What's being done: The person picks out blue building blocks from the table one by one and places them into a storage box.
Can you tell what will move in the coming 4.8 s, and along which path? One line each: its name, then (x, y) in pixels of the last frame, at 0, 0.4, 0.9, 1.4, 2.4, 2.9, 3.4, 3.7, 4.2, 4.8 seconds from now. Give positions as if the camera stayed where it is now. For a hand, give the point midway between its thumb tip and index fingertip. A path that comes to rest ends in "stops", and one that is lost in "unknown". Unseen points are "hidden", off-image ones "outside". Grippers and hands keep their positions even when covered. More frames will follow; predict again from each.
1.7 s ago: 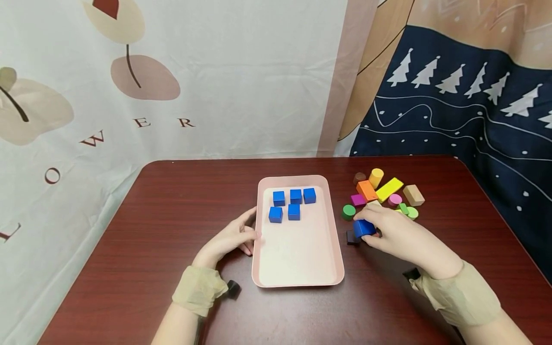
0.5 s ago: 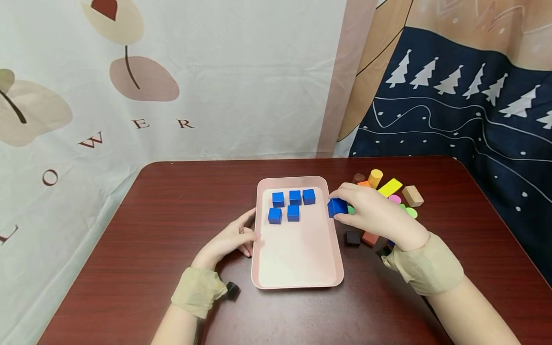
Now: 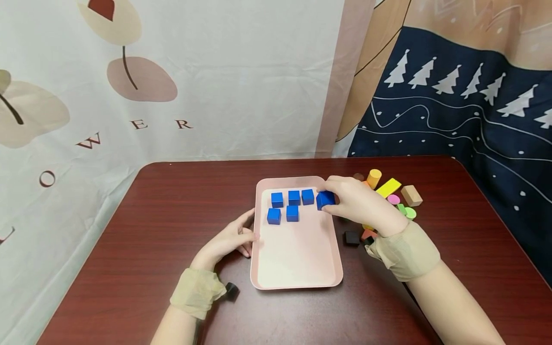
blue cube block: (325, 200) (319, 197) (312, 198) (308, 203) (308, 207) (309, 211) stops
right hand: (313, 203) (307, 200) (300, 200) (295, 203) (294, 209) (297, 213) (296, 216) stops

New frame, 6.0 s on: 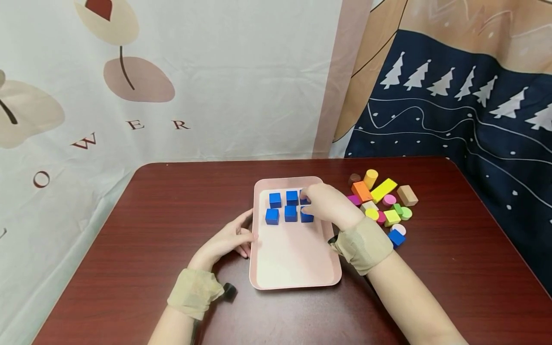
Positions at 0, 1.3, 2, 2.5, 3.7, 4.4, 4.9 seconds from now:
right hand: (293, 207) (313, 200) (335, 204) (357, 207) (389, 232) (385, 239) (384, 241)

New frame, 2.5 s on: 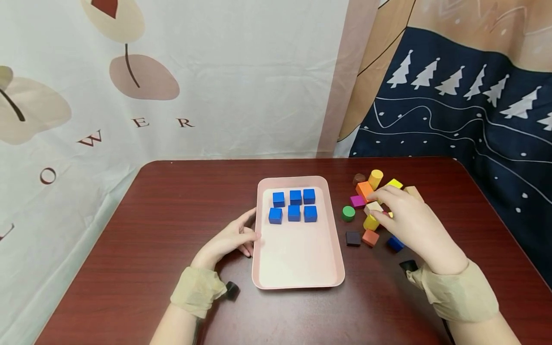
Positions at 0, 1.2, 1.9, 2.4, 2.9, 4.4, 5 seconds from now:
blue cube block: (396, 243) (396, 243) (399, 240) (399, 241) (399, 240) (400, 240) (401, 233)
right hand: (361, 207) (394, 233) (390, 240) (389, 242) (387, 242) (388, 242) (389, 235)

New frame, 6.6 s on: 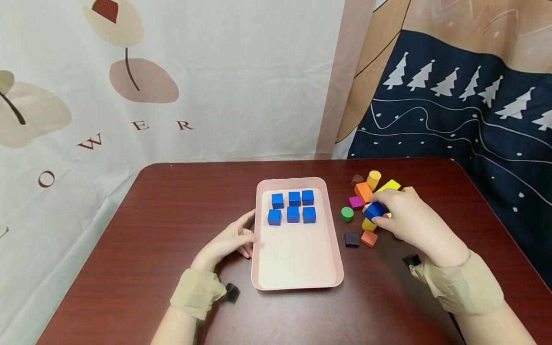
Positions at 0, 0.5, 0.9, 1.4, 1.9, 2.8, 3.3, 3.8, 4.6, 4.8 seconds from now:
blue cube block: (374, 212) (365, 206) (356, 200) (345, 196) (332, 195) (311, 197) (301, 201) (294, 210) (286, 220) (285, 222)
right hand: (364, 211) (355, 205) (347, 199) (336, 196) (322, 196) (299, 199) (289, 205) (282, 212) (275, 222) (273, 224)

